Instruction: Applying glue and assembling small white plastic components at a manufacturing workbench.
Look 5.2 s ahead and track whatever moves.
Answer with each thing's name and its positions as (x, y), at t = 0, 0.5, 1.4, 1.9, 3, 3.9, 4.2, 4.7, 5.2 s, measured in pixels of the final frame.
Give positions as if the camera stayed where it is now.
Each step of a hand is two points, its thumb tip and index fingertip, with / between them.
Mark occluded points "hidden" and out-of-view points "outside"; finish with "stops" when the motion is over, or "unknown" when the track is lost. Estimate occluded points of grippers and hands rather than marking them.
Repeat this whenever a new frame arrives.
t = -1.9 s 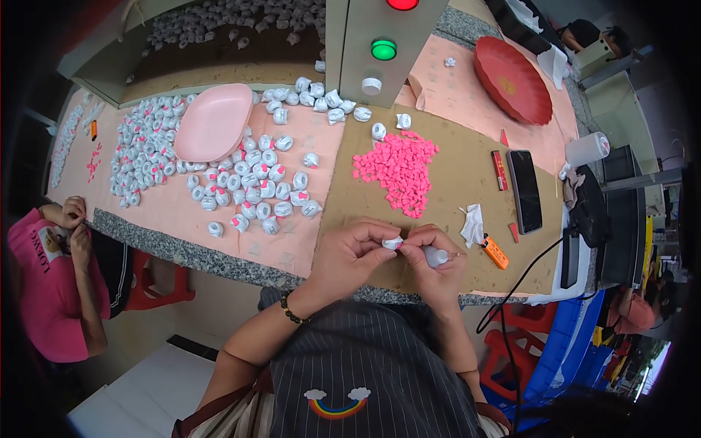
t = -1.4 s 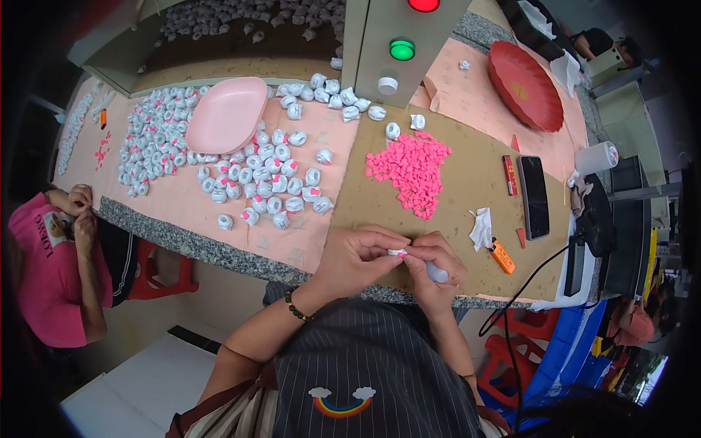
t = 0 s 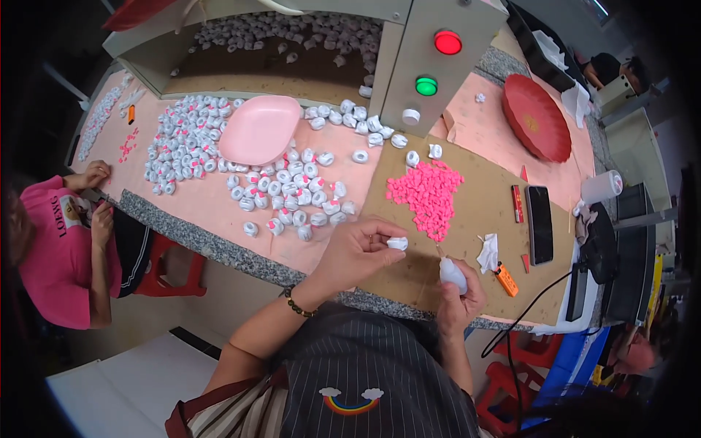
translucent glue bottle: (452, 274) (443, 293) (470, 289) (432, 263) (430, 283) (414, 269) (426, 263) (453, 293) (446, 292)
white plastic component: (398, 243) (400, 254) (395, 250) (394, 244) (395, 259) (393, 186) (391, 162) (361, 172) (361, 172)
white plastic component: (375, 139) (375, 139) (375, 139) (375, 139) (375, 139) (379, 141) (387, 178) (403, 253) (402, 256)
small pink plastic piece: hidden hidden hidden hidden (400, 263) hidden hidden (366, 174) (366, 174)
left hand: (399, 251)/(403, 233) (402, 263)/(403, 243) (396, 260)/(398, 240) (395, 255)/(396, 235) (397, 266)/(406, 253) (377, 149)/(372, 137) (384, 171)/(389, 158) (401, 261)/(407, 246) (401, 264)/(406, 247)
right hand: (444, 281)/(449, 263) (426, 295)/(445, 279) (448, 272)/(458, 279) (433, 252)/(434, 247) (406, 265)/(407, 260) (395, 273)/(404, 257) (416, 270)/(422, 248) (436, 293)/(457, 277) (429, 293)/(448, 278)

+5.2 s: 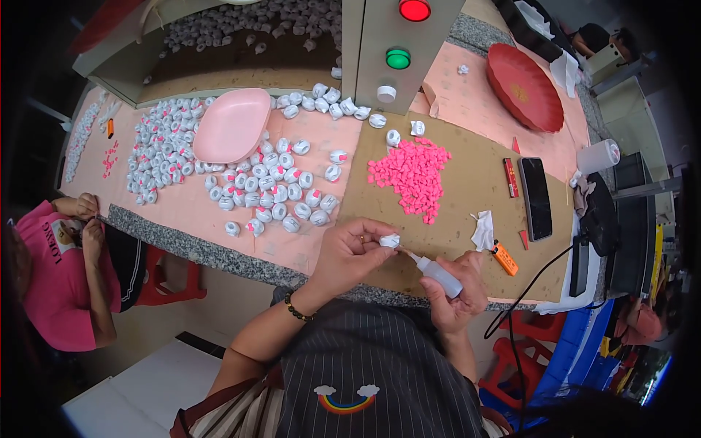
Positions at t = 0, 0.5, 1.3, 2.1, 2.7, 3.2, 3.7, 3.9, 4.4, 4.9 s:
translucent glue bottle: (439, 276) (454, 268) (431, 246) (426, 278) (440, 268) (432, 279) (433, 271) (422, 259) (419, 243) (458, 264)
white plastic component: (389, 241) (387, 237) (385, 233) (396, 237) (399, 253) (394, 258) (391, 250) (382, 238) (360, 208) (339, 181)
white plastic component: (393, 138) (393, 138) (393, 138) (393, 138) (393, 138) (393, 138) (393, 138) (393, 138) (393, 179) (392, 224)
left hand: (389, 249)/(393, 231) (387, 247)/(391, 229) (383, 243)/(385, 224) (391, 244)/(398, 228) (399, 259)/(405, 245) (393, 265)/(404, 251) (397, 256)/(402, 247) (379, 237)/(382, 230) (389, 143)/(397, 136) (388, 233)/(391, 218)
right hand: (421, 278)/(440, 261) (435, 271)/(449, 258) (431, 230)/(430, 221) (417, 249)/(417, 243) (412, 259)/(417, 255) (405, 260)/(408, 257) (405, 250)/(406, 248) (395, 250)/(400, 241) (402, 249)/(408, 227) (438, 266)/(455, 249)

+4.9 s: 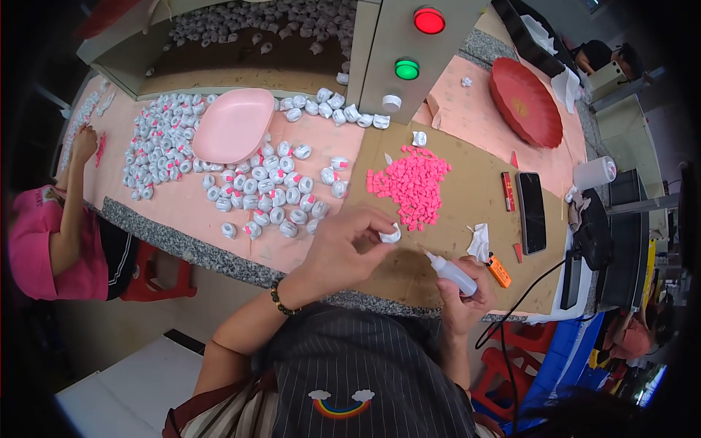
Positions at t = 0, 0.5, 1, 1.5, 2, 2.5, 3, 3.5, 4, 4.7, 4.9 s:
translucent glue bottle: (453, 275) (438, 287) (435, 286) (437, 287) (459, 266) (424, 262) (434, 281) (440, 284) (436, 280) (424, 286) (420, 288)
white plastic component: (390, 233) (385, 251) (387, 252) (387, 253) (379, 247) (373, 241) (396, 253) (396, 256) (394, 262) (383, 265) (382, 266)
small pink plastic piece: hidden hidden hidden hidden hidden hidden (410, 252) (406, 259) (403, 266) (391, 267) (390, 269)
left hand: (385, 242)/(389, 227) (387, 262)/(386, 234) (386, 264)/(386, 235) (387, 263)/(387, 235) (378, 260)/(380, 236) (377, 254)/(377, 231) (394, 263)/(399, 243) (396, 267)/(400, 249) (396, 269)/(400, 255) (386, 271)/(393, 260) (382, 272)/(393, 261)
right hand: (434, 277)/(451, 260) (415, 292)/(439, 272) (412, 290)/(436, 272) (414, 289)/(438, 272) (438, 254)/(452, 253) (425, 249)/(423, 241) (417, 262)/(418, 257) (417, 260)/(422, 255) (408, 267)/(409, 264) (396, 266)/(398, 263) (394, 267)/(398, 265)

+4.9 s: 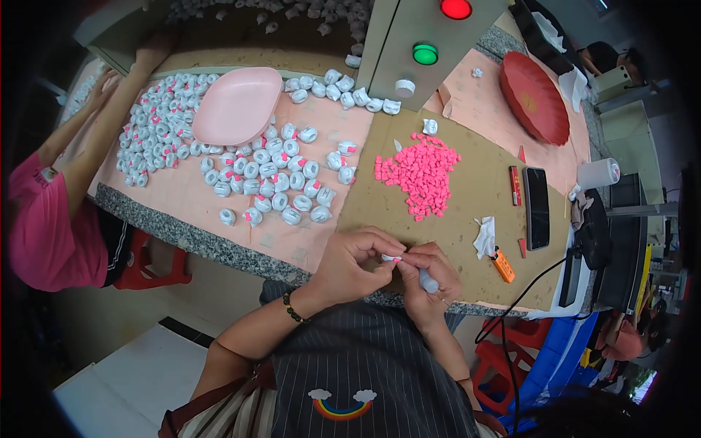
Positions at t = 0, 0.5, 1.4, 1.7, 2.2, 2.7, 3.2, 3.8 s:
translucent glue bottle: (427, 280) (409, 261) (448, 259) (453, 281) (436, 282) (437, 280) (451, 249) (440, 255)
white plastic component: (390, 257) hidden hidden (341, 197) stops
white plastic component: hidden hidden (405, 182) (384, 239) (386, 243) (385, 243) (367, 214) (380, 232)
left hand: (388, 262)/(400, 252) (360, 224)/(368, 216) (400, 195)/(404, 177) (384, 250)/(385, 225) (385, 255)/(387, 226) (384, 255)/(386, 227) (368, 225)/(369, 203) (378, 243)/(382, 221)
right hand: (401, 258)/(405, 256) (390, 261)/(400, 244) (443, 266)/(446, 246) (429, 287)/(457, 263) (414, 283)/(439, 267) (415, 283)/(439, 265) (432, 238)/(441, 239) (413, 243)/(415, 240)

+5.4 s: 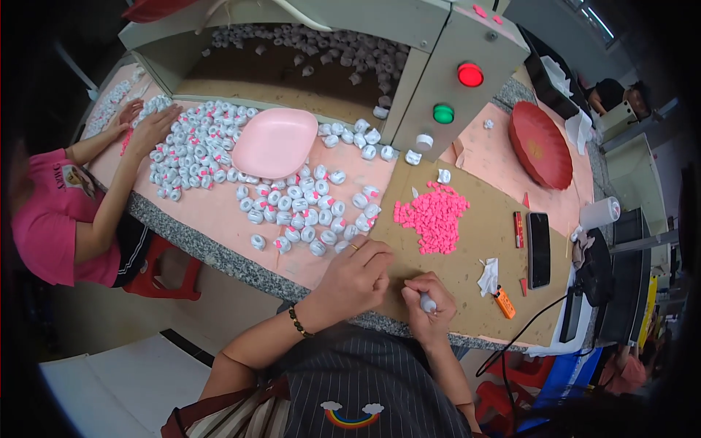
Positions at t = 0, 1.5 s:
translucent glue bottle: (427, 303) (444, 315)
white plastic component: (388, 153) (402, 277)
left hand: (382, 268)/(390, 260) (401, 286)/(405, 270)
right hand: (405, 290)/(410, 284) (425, 317)/(446, 302)

